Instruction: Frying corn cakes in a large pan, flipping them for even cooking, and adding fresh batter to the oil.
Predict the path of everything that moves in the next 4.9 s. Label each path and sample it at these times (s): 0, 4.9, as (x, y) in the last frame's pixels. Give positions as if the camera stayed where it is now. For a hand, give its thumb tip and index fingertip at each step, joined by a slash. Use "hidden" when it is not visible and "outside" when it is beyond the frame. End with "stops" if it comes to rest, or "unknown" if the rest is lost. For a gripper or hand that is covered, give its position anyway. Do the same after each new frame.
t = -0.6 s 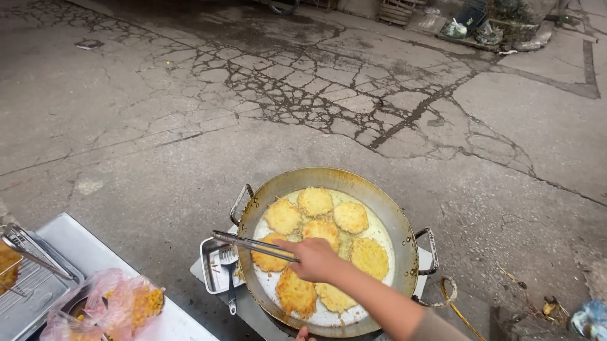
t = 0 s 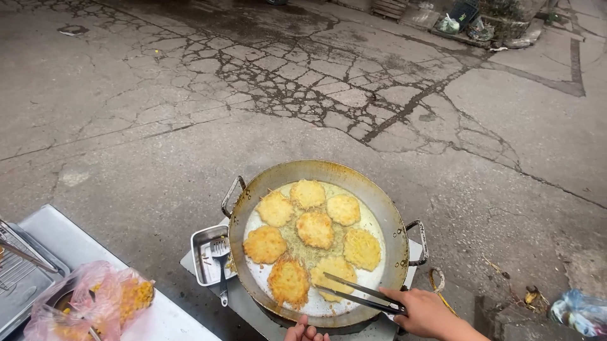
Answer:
metal tongs: (362, 294) outside
browned corn cake: (288, 281) outside
right hand: (395, 318)/(380, 289) outside

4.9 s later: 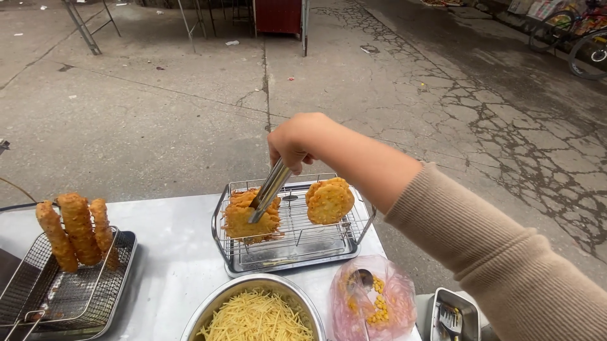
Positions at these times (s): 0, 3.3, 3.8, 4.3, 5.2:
metal tongs: (271, 188) outside outside hidden hidden
right hand: (301, 171)/(279, 168) outside outside outside outside

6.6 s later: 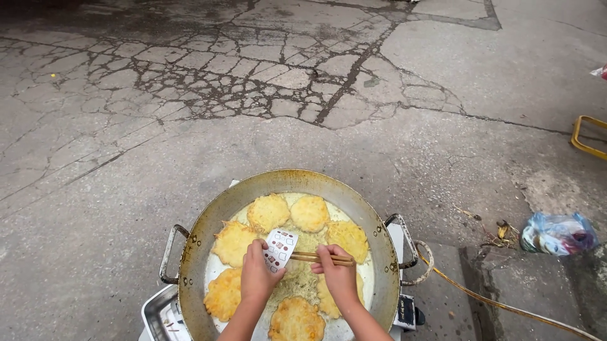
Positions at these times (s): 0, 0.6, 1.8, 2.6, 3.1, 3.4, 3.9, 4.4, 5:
pair of wooden chopsticks: (321, 258) (304, 261) (317, 268) (313, 270) (306, 271) (294, 279) (316, 262) (323, 272) (314, 274)
small patterned bowl: (279, 249) (270, 242) (270, 244) (278, 252) (266, 246) (262, 243) (263, 244) (269, 243) (279, 249)
left hand: (286, 270)/(267, 250) (276, 262)/(257, 243) (276, 265)/(258, 246) (280, 276)/(264, 254) (267, 269)/(253, 250) (265, 267)/(249, 248) (266, 266)/(248, 250) (273, 263)/(253, 247) (279, 272)/(264, 254)
right hand: (319, 247)/(315, 254) (301, 252)/(299, 261) (314, 257)/(312, 269) (310, 262)/(307, 269) (302, 266)/(299, 271) (289, 278)/(287, 282) (314, 259)/(309, 260) (322, 265)/(317, 271) (317, 270)/(313, 274)

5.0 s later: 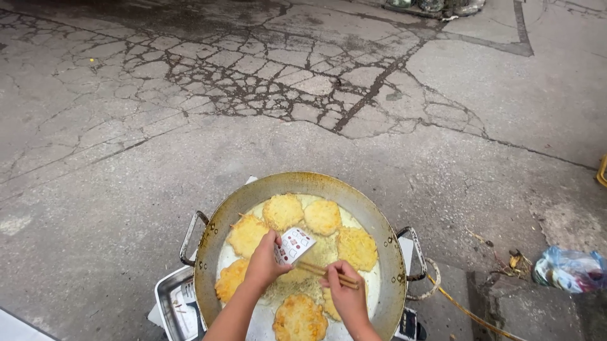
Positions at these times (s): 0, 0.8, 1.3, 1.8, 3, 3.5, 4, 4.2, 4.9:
pair of wooden chopsticks: (325, 274) (330, 289) (334, 277) (340, 271) outside outside outside outside outside
small patterned bowl: (294, 246) (282, 241) (283, 240) (280, 245) hidden hidden outside outside outside
left hand: (292, 268)/(280, 249) (283, 261)/(266, 247) (285, 261)/(266, 247) (278, 257)/(258, 250) unknown
right hand: (328, 271)/(325, 274) (328, 283)/(323, 288) (333, 272)/(329, 275) (345, 270)/(336, 269) outside outside outside outside outside

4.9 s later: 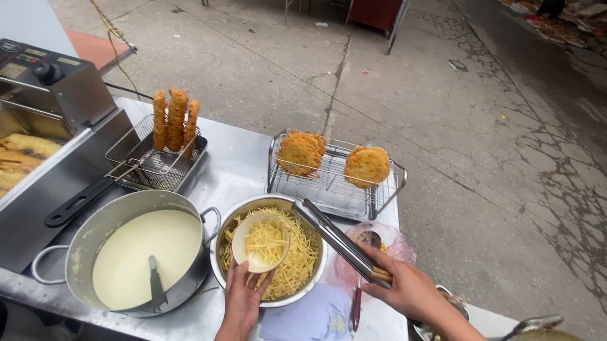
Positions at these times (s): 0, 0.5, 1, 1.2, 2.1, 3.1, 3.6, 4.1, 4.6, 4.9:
metal tongs: (341, 242) (314, 263) (299, 254) stops
pair of wooden chopsticks: (351, 256) (365, 276) (221, 259) (211, 260) (246, 249) (261, 236) (333, 218) (544, 320) outside outside
small patterned bowl: (261, 242) (267, 245) (107, 231) (93, 227) (76, 227) (100, 228) (200, 218) (430, 278) (540, 337) outside
metal batter ladle: (156, 282) (156, 282) (156, 282) (154, 262) (177, 242) (172, 202) (224, 251) (224, 251) hidden hidden
portion of shredded potato: (265, 241) (269, 242) (105, 230) (94, 226) (72, 227) (102, 233) (199, 221) (421, 278) outside outside
left hand: (246, 264)/(240, 253) (248, 270)/(239, 251) (85, 262)/(66, 254) (69, 256)/(55, 249) (64, 248)/(34, 242) (75, 251)/(58, 259) (172, 242)/(157, 227) (402, 277)/(392, 258) (516, 331)/(497, 305) (527, 338)/(508, 312)
right hand: (365, 288)/(359, 243) (309, 288)/(312, 248) (156, 274)/(178, 274) (159, 278)/(176, 268) (212, 254)/(205, 247) (214, 233)/(211, 214) (321, 206)/(297, 205) (530, 312)/(525, 322) outside outside

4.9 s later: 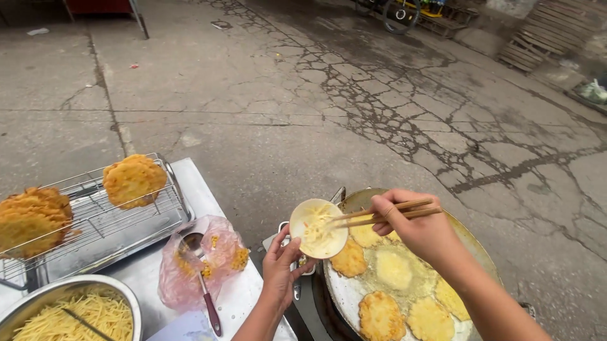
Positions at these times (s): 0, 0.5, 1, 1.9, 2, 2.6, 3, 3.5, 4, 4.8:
pair of wooden chopsticks: (381, 214) (363, 214) (350, 217) (320, 221) (321, 218) (326, 221) (324, 221) (321, 227) (316, 218) (326, 226)
small patterned bowl: (319, 228) (322, 234) (311, 233) (303, 242) (303, 242) (303, 238) (298, 236) (289, 230) (287, 227) (282, 234)
portion of shredded potato: (318, 230) (318, 238) (311, 239) (303, 247) (303, 249) (302, 245) (297, 244) (290, 237) (286, 234) (281, 238)
left hand: (299, 240)/(290, 227) (300, 240)/(296, 228) (289, 240)/(286, 227) (281, 243)/(279, 228) (281, 244)/(280, 229) (280, 238)/(279, 227) (275, 237)/(274, 227) (266, 233)/(264, 227) (263, 229)/(261, 224) (259, 242)/(256, 231)
right hand: (374, 202)/(370, 214) (355, 213)/(352, 217) (336, 218)/(334, 220) (305, 226)/(313, 228) (305, 222)/(311, 227) (312, 222)/(315, 228) (310, 221)/(315, 227) (307, 230)/(309, 230) (307, 221)/(308, 221) (322, 214)/(321, 229)

